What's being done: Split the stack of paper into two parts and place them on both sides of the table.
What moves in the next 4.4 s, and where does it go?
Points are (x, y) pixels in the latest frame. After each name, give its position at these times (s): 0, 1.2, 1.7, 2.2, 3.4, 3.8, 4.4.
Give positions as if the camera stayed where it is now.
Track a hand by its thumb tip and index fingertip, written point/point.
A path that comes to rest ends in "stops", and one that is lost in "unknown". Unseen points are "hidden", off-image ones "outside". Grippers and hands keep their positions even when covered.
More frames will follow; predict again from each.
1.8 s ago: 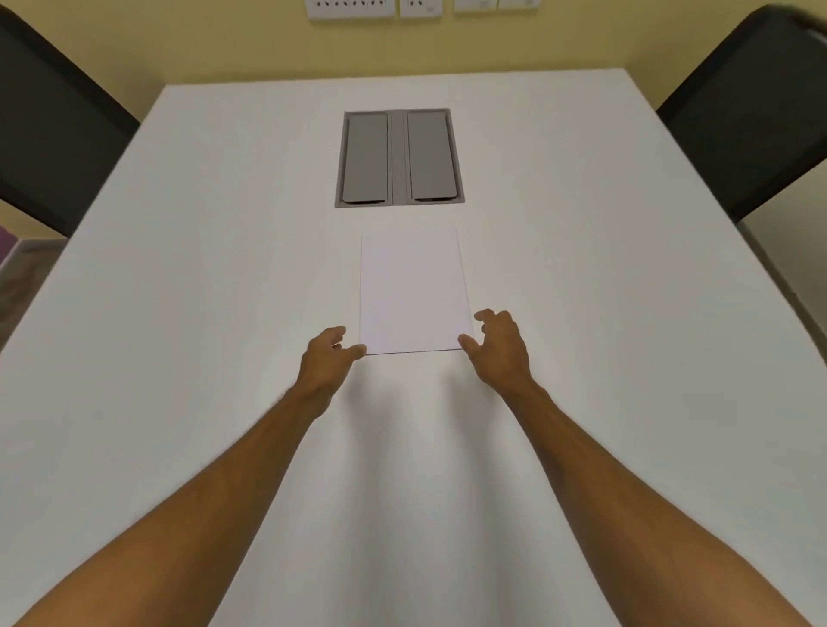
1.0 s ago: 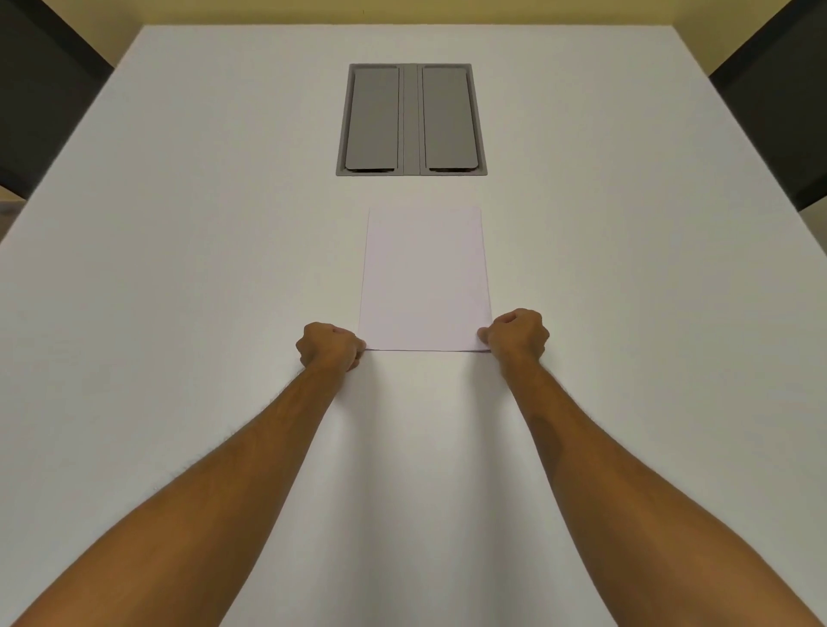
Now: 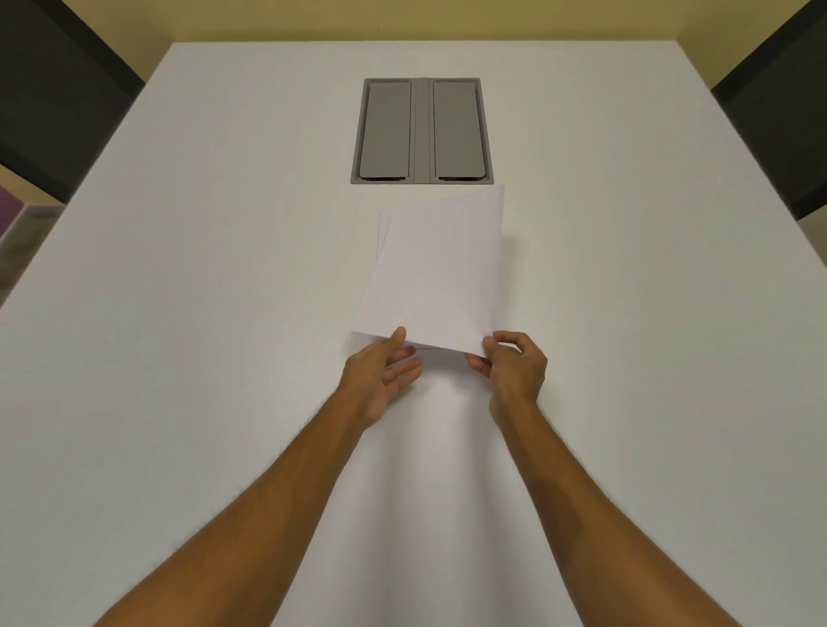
white paper sheet: (435, 271) (247, 473) (196, 523) (169, 542) (177, 521) (170, 522) (159, 503)
left hand: (407, 334)/(408, 345) (153, 556)/(158, 522) (52, 618)/(66, 586) outside/(1, 624) outside/(20, 562) (67, 597)/(33, 545) (247, 462)/(217, 414)
right hand: (487, 344)/(490, 339) (370, 455)/(377, 442) (295, 509)/(319, 486) (262, 513)/(266, 503) (243, 536)/(253, 496) (240, 533)/(257, 486) (345, 431)/(360, 400)

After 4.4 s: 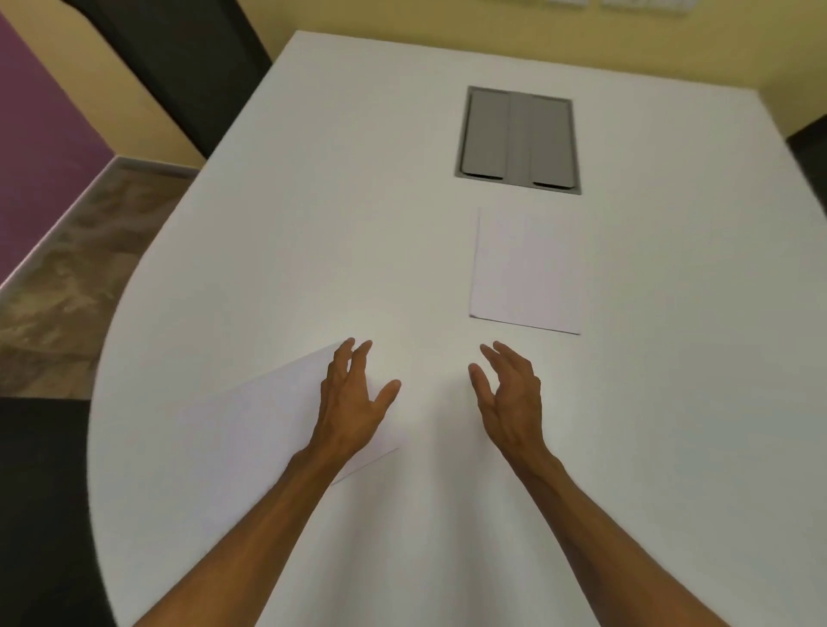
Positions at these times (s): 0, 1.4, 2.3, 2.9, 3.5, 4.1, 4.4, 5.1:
white paper sheet: (527, 269) (535, 268) (561, 280) (661, 414) (769, 496) (765, 505) (762, 505) (758, 509)
left hand: (394, 381)/(367, 342) (471, 307)/(466, 299) (514, 326)/(509, 319) (597, 417)/(593, 411) (675, 458)/(668, 462) (666, 476)/(674, 425) (665, 476)/(667, 428) (680, 479)/(674, 418)
right hand: (477, 369)/(484, 349) (588, 319)/(591, 319) (633, 351)/(637, 350) (737, 487)/(735, 479) outside outside outside outside

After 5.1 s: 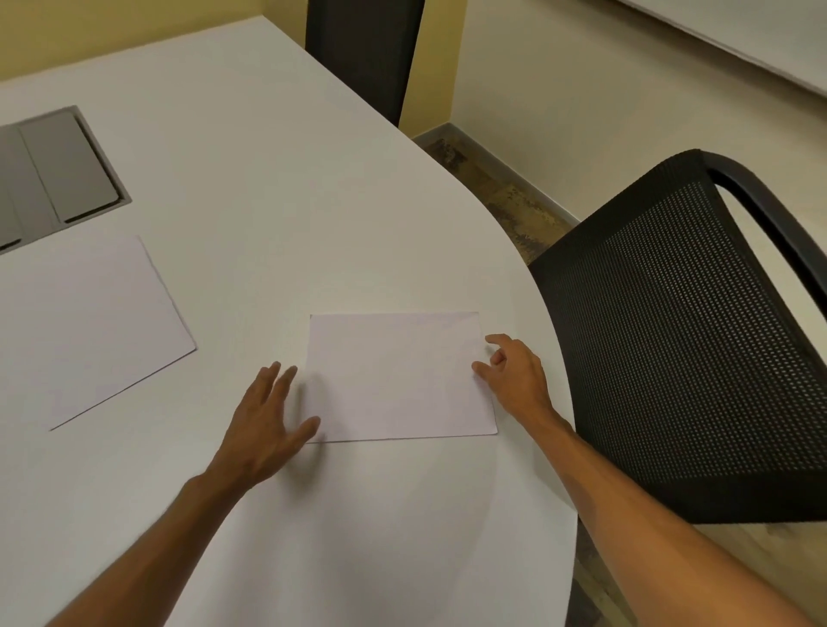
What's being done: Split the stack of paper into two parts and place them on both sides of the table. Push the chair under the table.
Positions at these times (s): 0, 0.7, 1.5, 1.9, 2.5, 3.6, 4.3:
white paper sheet: (401, 375) (338, 379) stops
left hand: (316, 416)/(289, 364) (72, 475)/outside unknown
right hand: (476, 362)/(488, 338) (283, 356)/(284, 315) unknown

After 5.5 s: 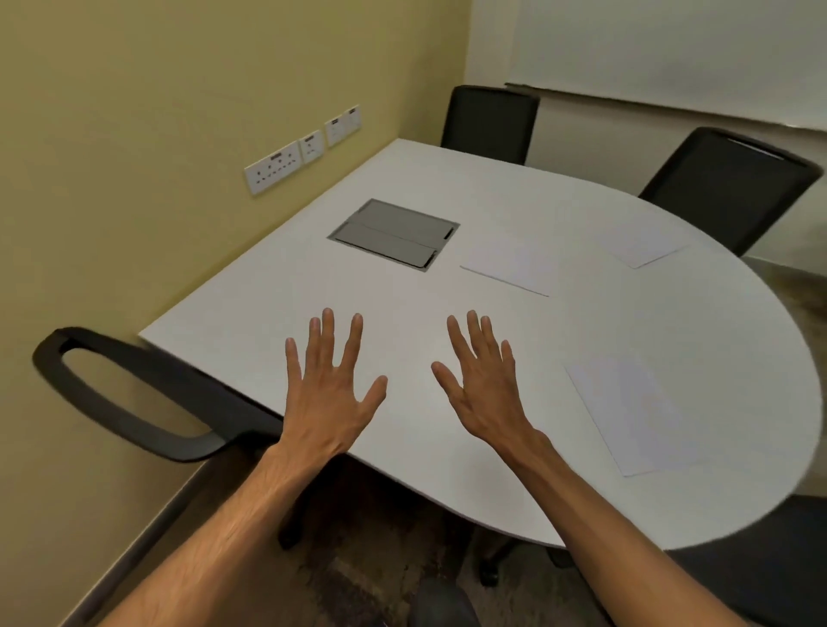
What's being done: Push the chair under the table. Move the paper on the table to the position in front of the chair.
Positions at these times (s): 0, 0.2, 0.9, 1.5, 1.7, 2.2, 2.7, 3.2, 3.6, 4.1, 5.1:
white paper sheet: (512, 264) (512, 264) (512, 264) (512, 264) (512, 264) (512, 264) (512, 264) (510, 261) (513, 258) (497, 243) (337, 296)
left hand: (385, 374)/(354, 314) (402, 344)/(382, 287) (471, 264)/(456, 243) (473, 260)/(456, 257) (471, 263)/(462, 263) (473, 274)/(465, 266) (480, 280)/(478, 266) (480, 282)/(475, 265) (482, 280)/(478, 263) (443, 257)/(430, 264) (310, 341)/(312, 342)
right hand: (440, 361)/(457, 317) (452, 339)/(470, 298) (511, 268)/(529, 256) (544, 278)/(558, 283) (539, 282)/(555, 287) (539, 283)/(554, 290) (550, 281)/(562, 292) (547, 280)/(552, 283) (554, 273)/(553, 273) (534, 260)/(538, 255) (390, 278)/(391, 277)

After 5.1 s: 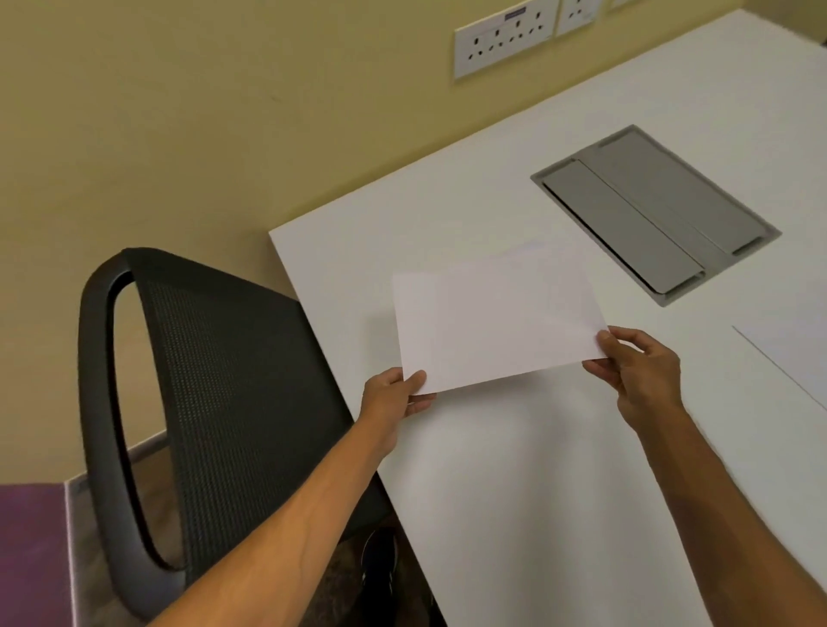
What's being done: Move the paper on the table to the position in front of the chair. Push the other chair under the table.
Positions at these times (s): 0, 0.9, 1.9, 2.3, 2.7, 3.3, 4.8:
white paper sheet: (495, 317) (465, 337) (461, 337) (461, 334) (461, 335) (469, 334) (469, 334)
left hand: (423, 377)/(426, 376) (423, 389)/(394, 368) (433, 395)/(406, 346) (429, 393)/(403, 343) (429, 391)/(402, 342) (455, 385)/(428, 334) unknown
right hand: (599, 336)/(601, 332) (545, 318)/(549, 318) (520, 361)/(529, 333) (519, 362)/(528, 335) (519, 362)/(528, 336) (559, 370)/(579, 340) unknown

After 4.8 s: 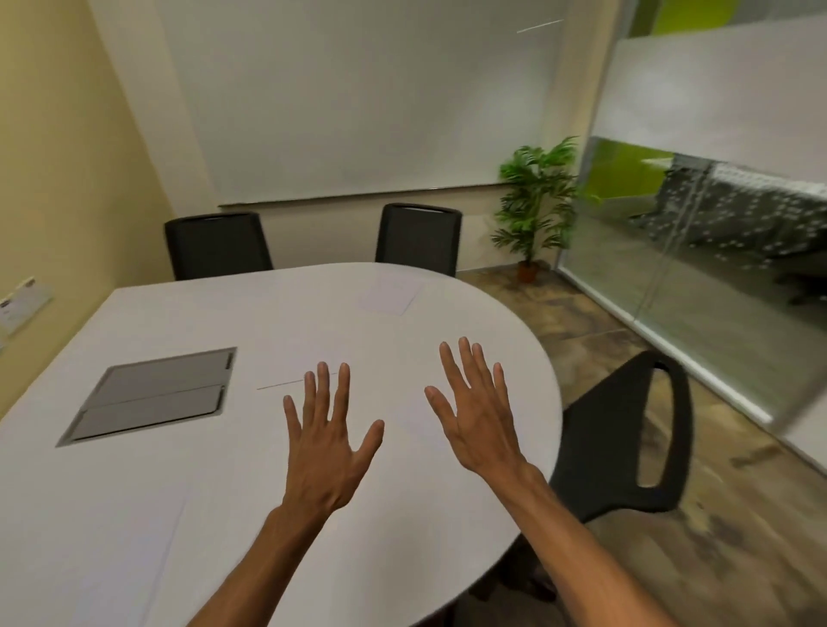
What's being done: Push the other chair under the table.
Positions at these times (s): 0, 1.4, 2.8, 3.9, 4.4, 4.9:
left hand: (379, 421)/(343, 367) (703, 286)/(666, 259) (571, 210)/(557, 191) (483, 175)/(469, 164) (439, 168)/(422, 165) (401, 171)/(388, 167)
right hand: (433, 389)/(449, 345) (758, 290)/(768, 266) (597, 207)/(594, 194) (492, 169)/(486, 161) (442, 165)/(435, 157) (401, 165)/(391, 157)

